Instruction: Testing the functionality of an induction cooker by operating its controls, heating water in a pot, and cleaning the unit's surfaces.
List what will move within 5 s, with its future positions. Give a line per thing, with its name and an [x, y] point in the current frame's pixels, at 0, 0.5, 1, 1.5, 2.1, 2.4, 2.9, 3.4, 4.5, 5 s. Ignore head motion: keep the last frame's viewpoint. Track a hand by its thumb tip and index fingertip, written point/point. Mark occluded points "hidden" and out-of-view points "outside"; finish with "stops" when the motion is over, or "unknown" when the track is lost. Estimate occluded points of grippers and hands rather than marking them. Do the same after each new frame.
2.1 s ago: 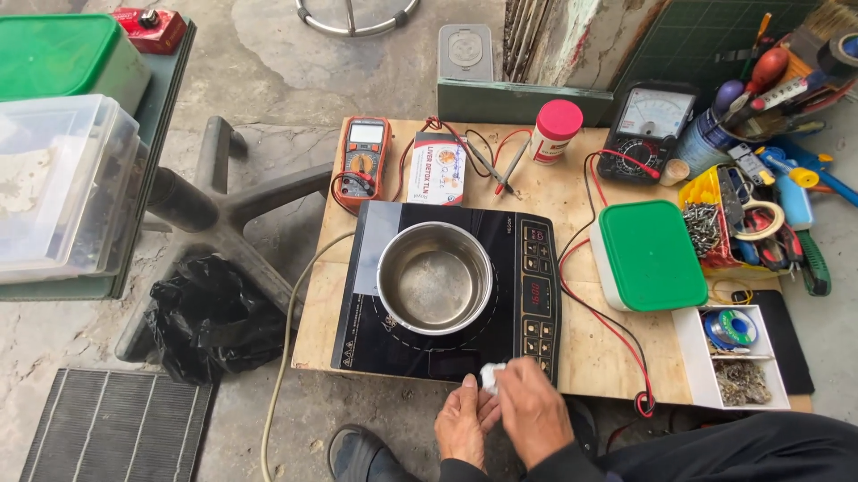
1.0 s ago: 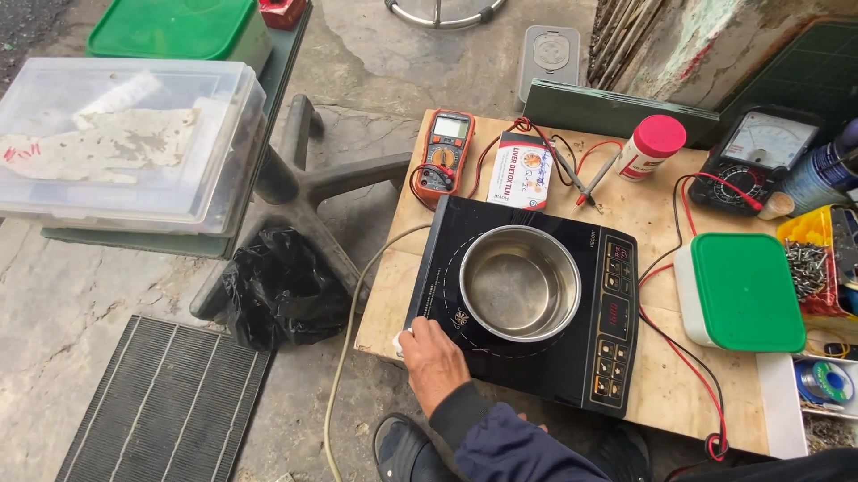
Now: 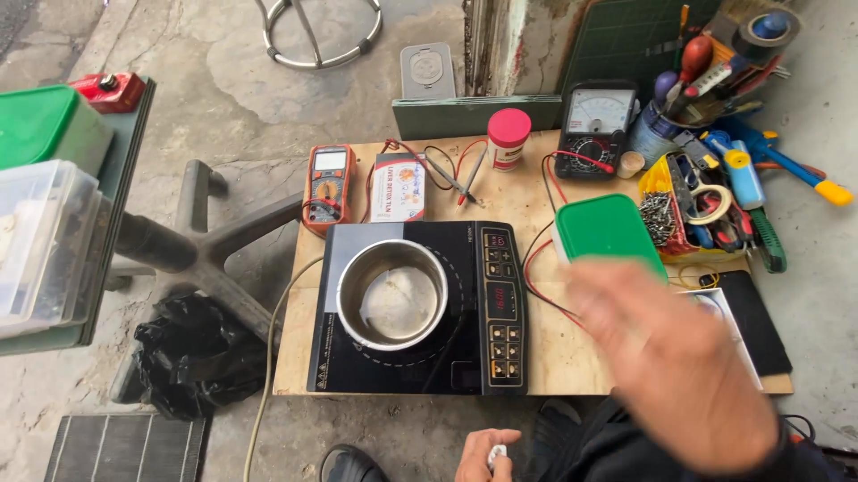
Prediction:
crumpled white tissue: [497, 457] [477, 380] [468, 351] [472, 327] [484, 279] [497, 376] outside outside outside outside
left hand: [501, 460]/[521, 442] [488, 389]/[459, 353] [468, 370]/[475, 351] [514, 366]/[477, 329] [482, 321]/[491, 279] [486, 396]/[496, 371] outside outside outside outside
right hand: [580, 308]/[563, 281] [618, 277]/[604, 268] [611, 296]/[595, 282] [617, 299]/[602, 286] [609, 293]/[596, 279] [592, 280]/[579, 273] [535, 299]/[521, 295] outside outside outside

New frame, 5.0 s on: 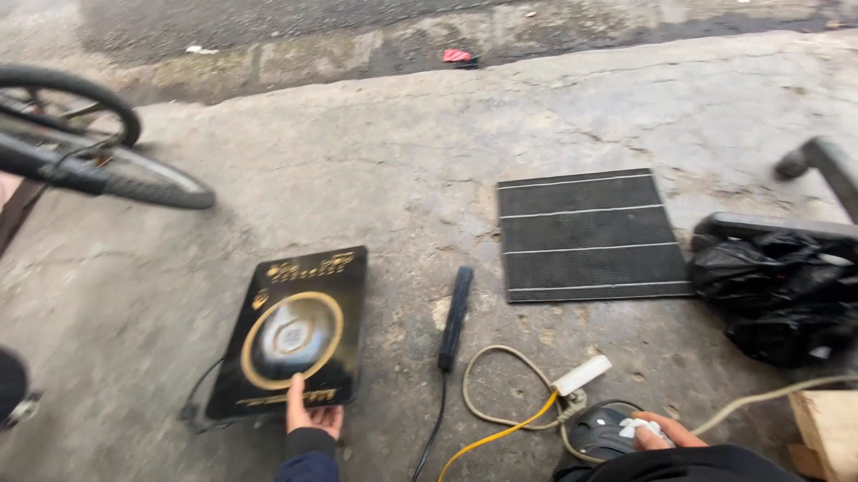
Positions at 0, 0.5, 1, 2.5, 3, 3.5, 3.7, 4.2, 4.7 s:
crumpled white tissue: [641, 430] [658, 420] [682, 427] hidden [637, 307] [623, 323] [633, 314] [571, 221] [495, 211]
black induction cooker with gold ring: [292, 333] [383, 297] [503, 249] hidden hidden [573, 254] [570, 252] [562, 250] [574, 244]
right hand: [637, 425]/[630, 418] [655, 442]/[647, 410] [691, 430]/[673, 422] unknown

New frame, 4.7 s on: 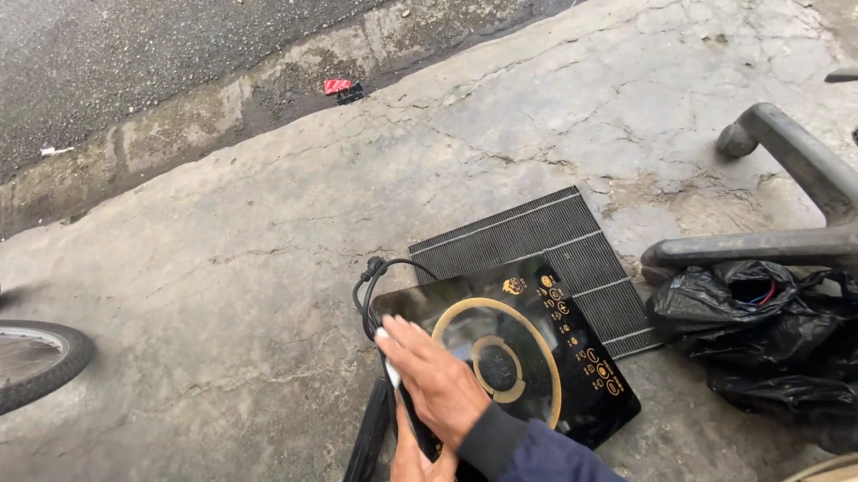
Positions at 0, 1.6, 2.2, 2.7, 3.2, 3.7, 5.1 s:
crumpled white tissue: [387, 359] [415, 412] [511, 415] outside [645, 383] [759, 405] [536, 311]
black induction cooker with gold ring: [503, 368] [499, 372] [499, 391] [505, 388] [503, 367] [542, 418] [507, 315]
left hand: [462, 427]/[394, 386] [386, 410]/[411, 404] [365, 416]/[416, 382] [400, 406]/[427, 380] [462, 410]/[416, 364] [419, 481]/[422, 433] [404, 367]/[424, 366]
right hand: [401, 364]/[377, 339] [408, 453]/[399, 416] [534, 426]/[515, 393] outside/[485, 476] [652, 392]/[640, 373] [780, 429]/[737, 384] [547, 332]/[526, 300]

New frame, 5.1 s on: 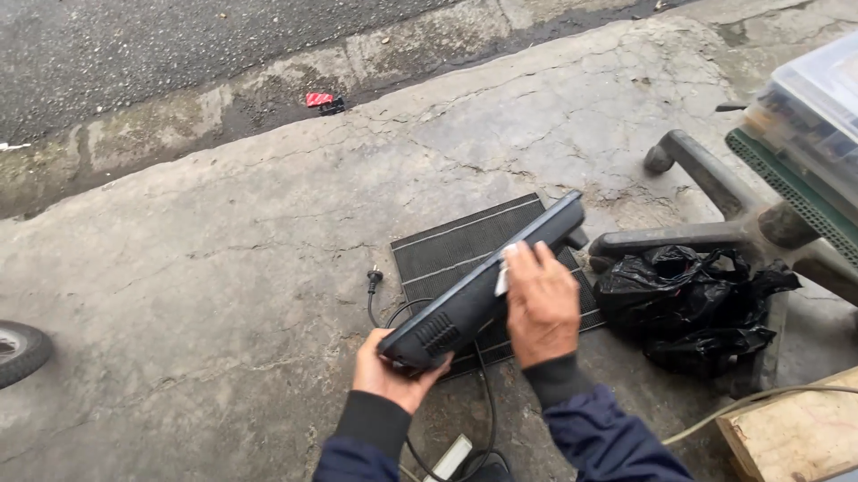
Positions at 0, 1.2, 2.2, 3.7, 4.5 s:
crumpled white tissue: [505, 272] [502, 241] [572, 303] [486, 333] [499, 397]
black induction cooker with gold ring: [480, 288] [466, 263] [469, 281] [492, 299] [498, 309]
left hand: [393, 334]/[409, 334] [480, 227]/[457, 232] [496, 235]/[474, 208] [417, 362]/[409, 344] [416, 368]/[412, 370]
right hand: [514, 288]/[498, 263] [506, 240]/[509, 234] [574, 300]/[574, 299] [493, 337]/[492, 336] [512, 386]/[507, 386]

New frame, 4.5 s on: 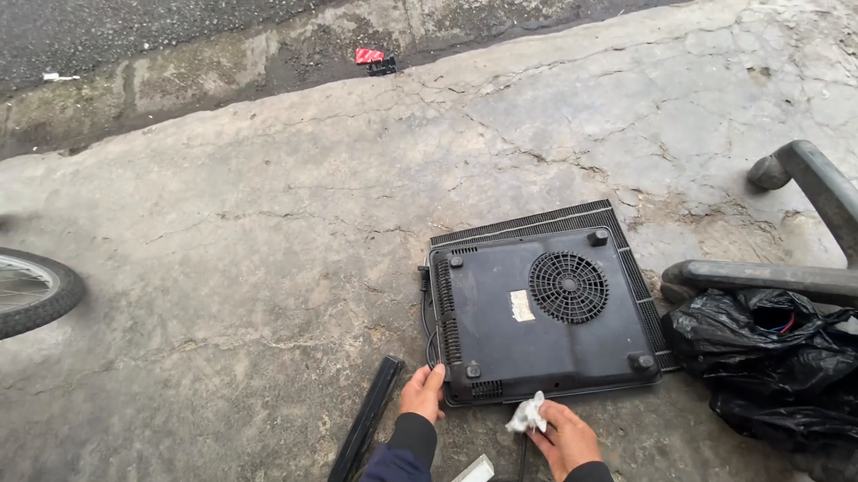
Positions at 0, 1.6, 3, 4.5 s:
crumpled white tissue: [527, 414] [545, 379] [556, 368] [640, 370]
right hand: [543, 404]/[538, 403] [565, 382]/[560, 376] [574, 368]/[562, 361] [652, 344]/[655, 353]

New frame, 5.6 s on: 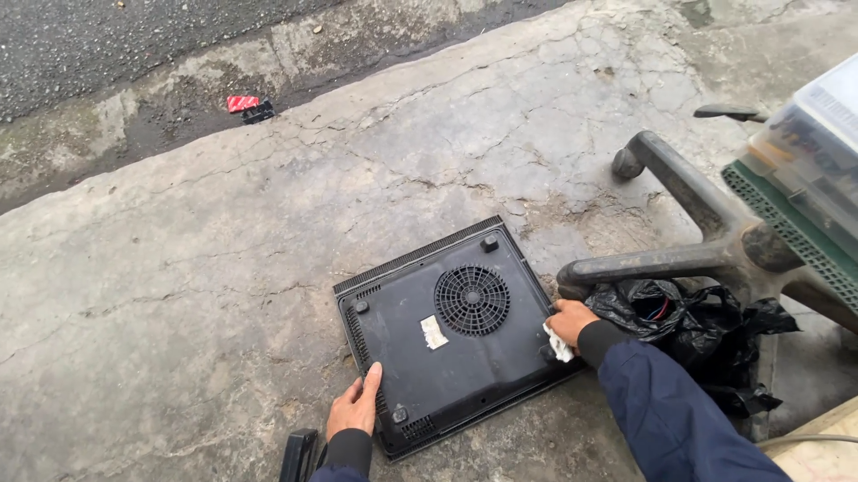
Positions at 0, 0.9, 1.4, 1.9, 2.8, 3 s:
crumpled white tissue: [559, 343] [585, 436] outside outside outside outside
black induction cooker with gold ring: [456, 335] [471, 387] [475, 353] stops
left hand: [379, 365]/[361, 382] [400, 417]/[370, 435] unknown
right hand: [562, 329]/[550, 321] [577, 400]/[583, 379] outside outside outside outside

